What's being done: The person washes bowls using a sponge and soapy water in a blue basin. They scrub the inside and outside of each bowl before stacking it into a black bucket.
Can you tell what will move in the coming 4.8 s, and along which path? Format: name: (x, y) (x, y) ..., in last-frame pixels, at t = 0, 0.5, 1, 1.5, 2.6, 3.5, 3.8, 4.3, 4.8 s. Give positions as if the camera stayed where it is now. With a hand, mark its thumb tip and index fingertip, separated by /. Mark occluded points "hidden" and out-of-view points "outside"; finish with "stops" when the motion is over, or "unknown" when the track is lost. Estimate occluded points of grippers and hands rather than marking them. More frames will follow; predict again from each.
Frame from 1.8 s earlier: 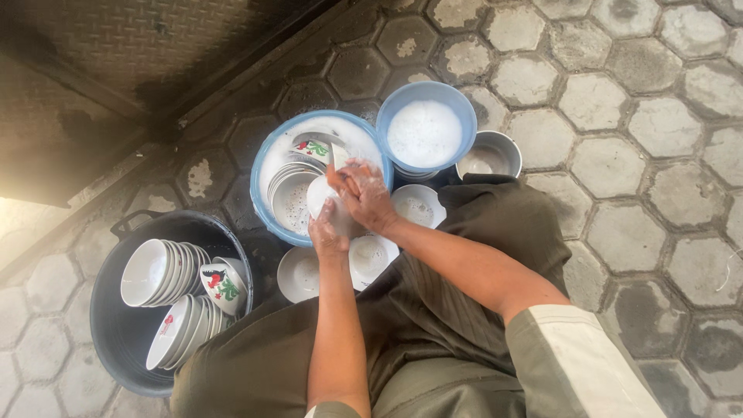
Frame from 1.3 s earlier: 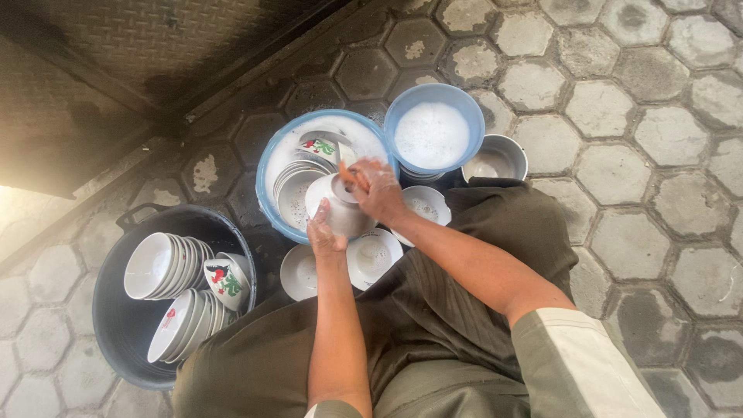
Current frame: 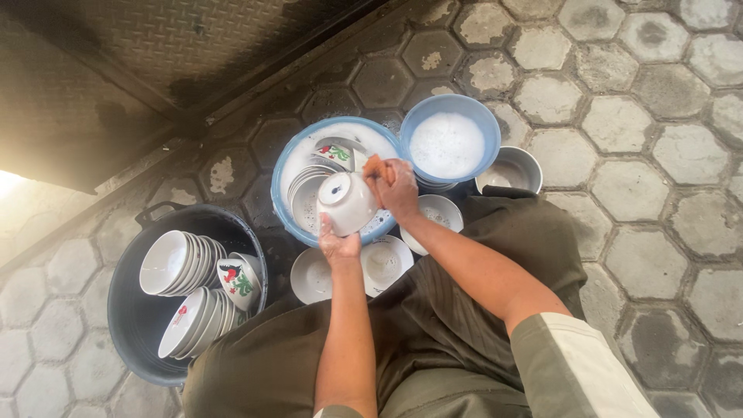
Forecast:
white bowl with rooster print: (347, 202) (343, 203) (347, 197) (318, 196) (367, 204) (361, 213) (377, 203) (377, 207) (377, 209)
orange sponge: (376, 170) (366, 177) (385, 161) (371, 174) (381, 163) (342, 211) (381, 164) stops
left hand: (326, 213)/(331, 202) (329, 217)/(333, 204) (342, 225)/(334, 202) (301, 220)/(305, 204) (365, 222)/(359, 207) (370, 218)/(368, 208) (385, 221)/(380, 211) (380, 221)/(374, 211) (380, 222)/(373, 211)
right hand: (374, 179)/(379, 166) (370, 187)/(373, 169) (384, 169)/(375, 147) (370, 181)/(360, 171) (381, 171)/(375, 150) (355, 220)/(341, 203) (384, 175)/(385, 154) (382, 175)/(388, 153) (380, 179)/(386, 158)

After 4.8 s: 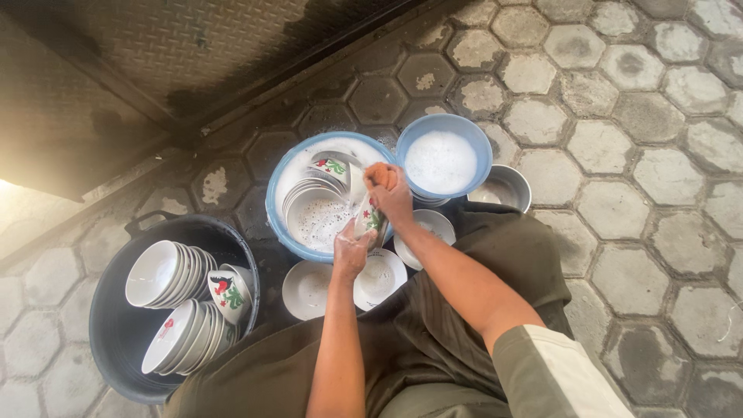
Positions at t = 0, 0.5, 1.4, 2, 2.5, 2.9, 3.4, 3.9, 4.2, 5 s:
white bowl with rooster print: (369, 218) (357, 224) (342, 234) (336, 220) (353, 219) (341, 229) (339, 242) (348, 238) (345, 238) (355, 231)
orange sponge: (378, 175) (354, 183) (328, 235) (374, 193) (387, 183) (320, 265) (327, 242) (329, 215) (326, 216) (341, 186)
left hand: (373, 231)/(365, 221) (363, 235)/(360, 223) (354, 236)/(345, 225) (334, 238)/(325, 218) (372, 239)/(361, 226) (340, 239)/(342, 233) (349, 239)/(354, 236) (364, 245)/(358, 238) stops
right hand: (373, 188)/(380, 169) (356, 198)/(357, 177) (337, 239)/(329, 224) (374, 199)/(362, 197) (383, 190)/(380, 177) (322, 269)/(307, 258) (326, 252)/(323, 231) (335, 230)/(332, 205) (322, 230)/(319, 215) (344, 202)/(340, 177)

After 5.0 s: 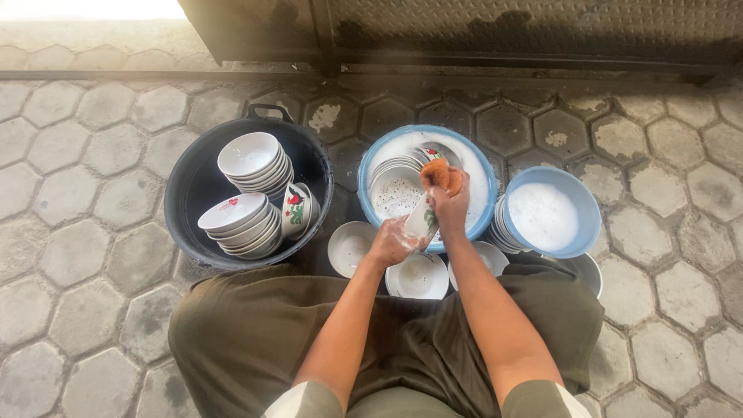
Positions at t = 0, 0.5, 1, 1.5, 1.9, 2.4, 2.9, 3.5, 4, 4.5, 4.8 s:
white bowl with rooster print: (421, 218) (421, 218) (407, 221) (398, 218) (395, 218) (399, 216) (396, 213) (381, 211) (385, 211) (382, 204) (369, 202)
orange sponge: (438, 174) (439, 174) (418, 170) (402, 191) (386, 196) (405, 180) (422, 183) (402, 200) (395, 197) (424, 191) (377, 216)
left hand: (422, 239)/(418, 226) (424, 240)/(418, 228) (419, 232)/(414, 222) (413, 227)/(407, 217) (408, 224)/(402, 215) (410, 223)/(410, 213) (398, 209)/(396, 199) (376, 199)/(377, 192) (383, 202)/(384, 193) (361, 199)/(365, 193) (348, 197)/(362, 192)
right hand: (432, 189)/(442, 166) (430, 183)/(442, 163) (416, 190)/(428, 167) (397, 202)/(408, 178) (388, 207)/(394, 181) (407, 197)/(416, 179) (423, 195)/(434, 177) (403, 205)/(410, 188) (406, 201)/(406, 192) (414, 199)/(422, 186) (377, 234)/(375, 223)

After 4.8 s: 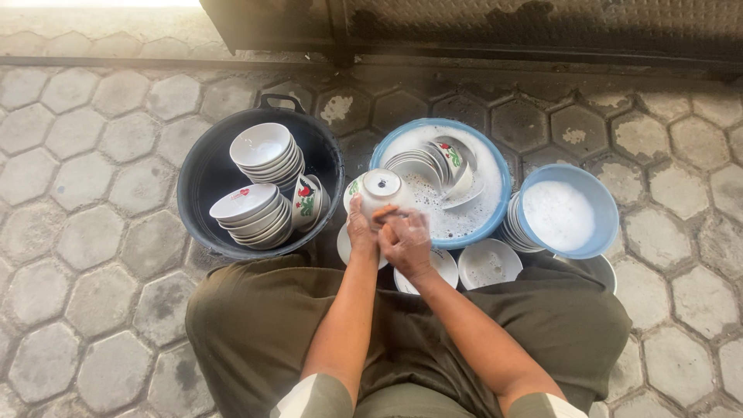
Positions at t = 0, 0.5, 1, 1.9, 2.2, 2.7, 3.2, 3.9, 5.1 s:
white bowl with rooster print: (378, 199) (404, 192) (425, 217) (430, 217) (405, 213) (399, 215) (392, 213) (411, 227) (391, 206)
orange sponge: (385, 214) (441, 214) (442, 202) (443, 180) (403, 205) (393, 204) (408, 201) (439, 193) (426, 196)
left hand: (357, 193)/(372, 189) (375, 193)/(385, 178) (406, 210)/(408, 201) (429, 234)/(427, 226) (408, 216)/(408, 213) (410, 213)/(409, 203) (393, 205)/(390, 199) (402, 213)/(403, 208) (375, 198)/(384, 191)
right hand: (385, 232)/(383, 221) (445, 191)/(430, 180) (458, 185)/(450, 184) (437, 186)/(445, 188) (406, 209)/(408, 204) (404, 214)/(403, 210) (414, 214)/(417, 204) (443, 195)/(451, 192) (416, 217)/(419, 212)

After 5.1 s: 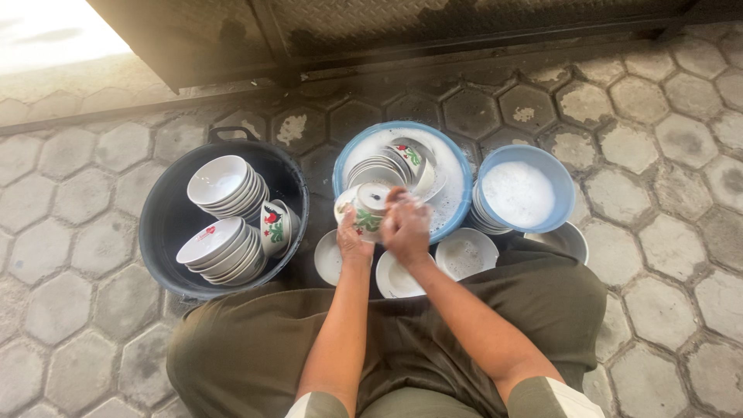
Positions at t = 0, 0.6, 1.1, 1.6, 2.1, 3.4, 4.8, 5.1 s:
white bowl with rooster print: (367, 211) (404, 216) (407, 225) (411, 227) (394, 215) (391, 216) (420, 219) (397, 217)
orange sponge: (396, 196) (423, 178) (414, 183) (415, 185) (424, 186) (394, 208) (397, 195) (401, 190)
left hand: (350, 207)/(357, 198) (396, 229)/(395, 220) (408, 236)/(405, 229) (408, 239)/(408, 233) (383, 219)/(381, 207) (375, 216)/(372, 210) (383, 209)/(386, 201) (374, 208)/(374, 203)
right hand: (390, 218)/(393, 212) (424, 185)/(424, 169) (419, 191)/(412, 182) (422, 193)/(418, 189) (427, 196)/(425, 192) (399, 219)/(393, 212) (391, 210)/(401, 190) (401, 207)/(410, 184)

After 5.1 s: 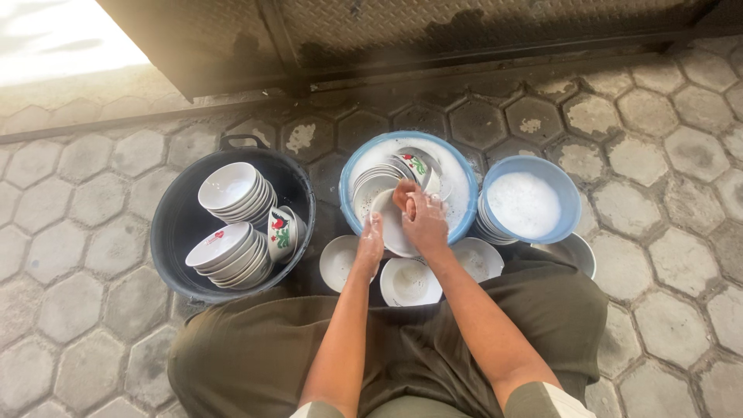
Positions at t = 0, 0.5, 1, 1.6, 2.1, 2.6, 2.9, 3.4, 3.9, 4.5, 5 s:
white bowl with rooster print: (399, 222) (404, 221) (392, 226) (401, 220) (385, 216) (383, 216) (406, 228) (380, 213) (364, 205) (378, 214) (365, 206)
orange sponge: (404, 195) (377, 207) (390, 188) (365, 200) (377, 224) (376, 230) (374, 195) (387, 213) (376, 221) (393, 185) (390, 209)
left hand: (377, 213)/(377, 208) (367, 214)/(373, 210) (372, 214)/(369, 207) (366, 212)/(369, 207) (356, 213)/(357, 205) (356, 216)/(359, 207) (375, 225)/(376, 211) (363, 221)/(356, 203) (342, 212)/(336, 198) (354, 212)/(350, 200) (344, 213)/(335, 200)
right hand: (403, 212)/(413, 189) (380, 236)/(375, 202) (381, 212)/(389, 188) (369, 227)/(368, 198) (379, 235)/(373, 215) (372, 238)/(370, 229) (374, 218)/(369, 191) (385, 216)/(387, 205) (376, 224)/(377, 218) (392, 193)/(394, 184) (388, 213)/(393, 202)

